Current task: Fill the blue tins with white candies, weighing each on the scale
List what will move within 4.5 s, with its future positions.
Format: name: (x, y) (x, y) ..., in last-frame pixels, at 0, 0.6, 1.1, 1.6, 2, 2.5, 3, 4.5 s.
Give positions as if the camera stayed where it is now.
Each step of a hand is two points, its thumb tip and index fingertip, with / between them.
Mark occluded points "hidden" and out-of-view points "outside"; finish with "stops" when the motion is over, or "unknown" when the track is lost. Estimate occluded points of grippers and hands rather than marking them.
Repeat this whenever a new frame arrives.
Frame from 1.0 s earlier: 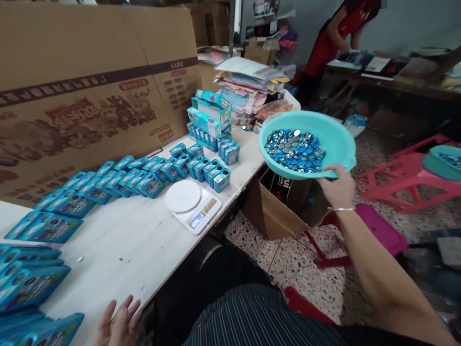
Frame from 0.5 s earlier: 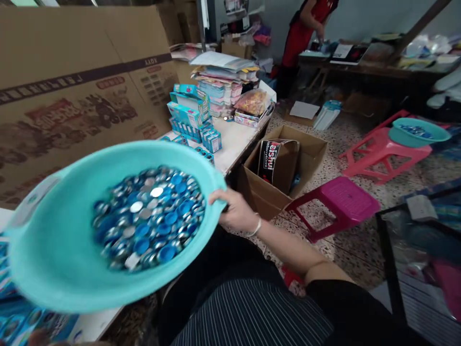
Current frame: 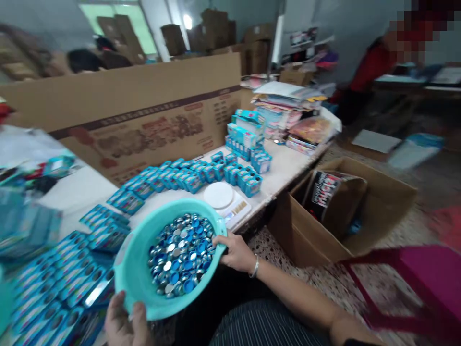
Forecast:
teal basin of metal caps: (171, 258) (179, 245) stops
small blue metal cap: hidden hidden hidden (160, 217) (145, 224) hidden hidden hidden
left hand: (136, 301)/(120, 294) (175, 236)/(176, 230) (172, 230)/(172, 229) (133, 238)/(139, 234) (69, 274)/(73, 272) (90, 273)/(87, 272) (97, 272)/(87, 273) (86, 267)/(67, 278)
right hand: (211, 259)/(211, 251) (186, 224)/(186, 225) (186, 227)/(185, 228) (163, 220)/(160, 215) (143, 223)/(145, 225) (114, 228)/(117, 225) (117, 231)/(120, 224) (97, 223)/(104, 222)

